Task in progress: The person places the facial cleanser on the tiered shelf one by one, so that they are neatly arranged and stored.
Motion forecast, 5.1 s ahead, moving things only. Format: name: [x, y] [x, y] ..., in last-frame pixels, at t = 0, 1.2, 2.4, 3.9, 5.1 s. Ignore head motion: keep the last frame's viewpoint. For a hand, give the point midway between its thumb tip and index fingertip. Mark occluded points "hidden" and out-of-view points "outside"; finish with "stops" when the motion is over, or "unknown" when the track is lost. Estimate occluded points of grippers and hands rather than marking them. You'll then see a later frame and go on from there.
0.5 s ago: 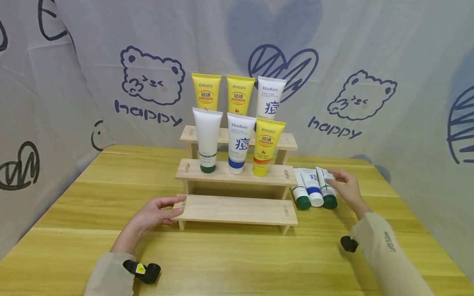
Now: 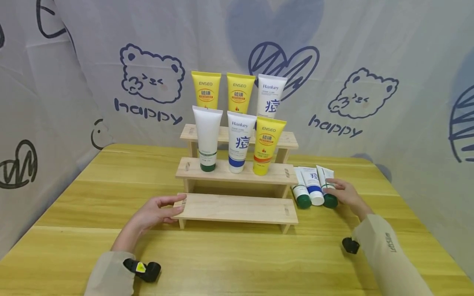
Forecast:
white tube with green cap and green print: [327, 187] [334, 182] [339, 177] [303, 171] [255, 161]
right hand: [319, 182] [327, 180] [329, 171] [295, 170] [251, 162]

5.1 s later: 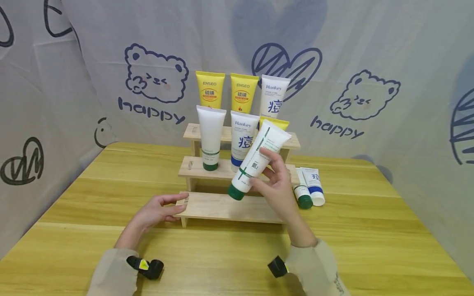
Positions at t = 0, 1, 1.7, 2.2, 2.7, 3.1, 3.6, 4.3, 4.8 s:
white tube with green cap and green print: [258, 160] [217, 172] [203, 178] stops
right hand: [253, 162] [213, 178] [204, 186] [205, 186] [221, 187] [233, 193] [259, 197] [293, 198] [313, 185]

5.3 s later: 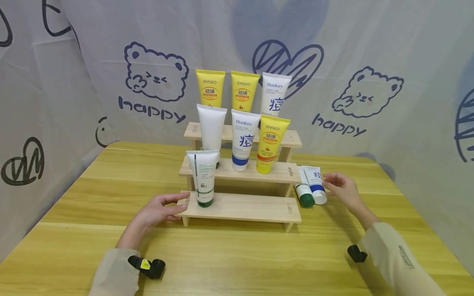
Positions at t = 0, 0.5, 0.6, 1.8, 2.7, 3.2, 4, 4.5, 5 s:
white Hankey tube with blue band: [316, 184] [315, 184] [315, 183] [319, 182] [331, 177] [335, 176] [333, 165] [324, 163] [302, 164]
right hand: [316, 177] [313, 178] [312, 178] [316, 180] [324, 177] [324, 176] [327, 159] [319, 158] [299, 160]

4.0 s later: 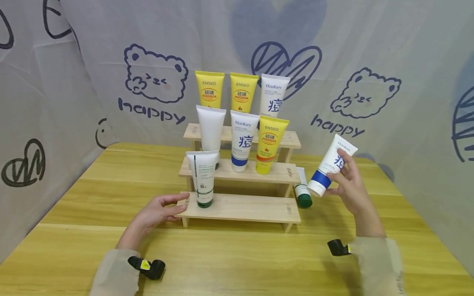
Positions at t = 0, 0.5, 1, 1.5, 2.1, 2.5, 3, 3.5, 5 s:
white Hankey tube with blue band: [332, 165] [323, 163] [300, 164] [277, 169] [253, 173] [241, 177] [237, 180] stops
right hand: [326, 160] [318, 158] [298, 160] [274, 168] [248, 174] [236, 180] [232, 184] [243, 192] [303, 185]

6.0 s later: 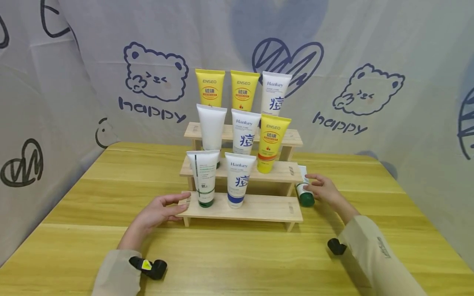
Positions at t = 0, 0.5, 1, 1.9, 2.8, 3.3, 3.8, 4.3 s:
plain white tube with green cap: [304, 186] [303, 185] [305, 187] [317, 178] [321, 170] [313, 169] [296, 170] [276, 177]
right hand: [299, 179] [297, 180] [300, 182] [316, 178] [315, 170] [311, 169] [290, 173] [272, 181]

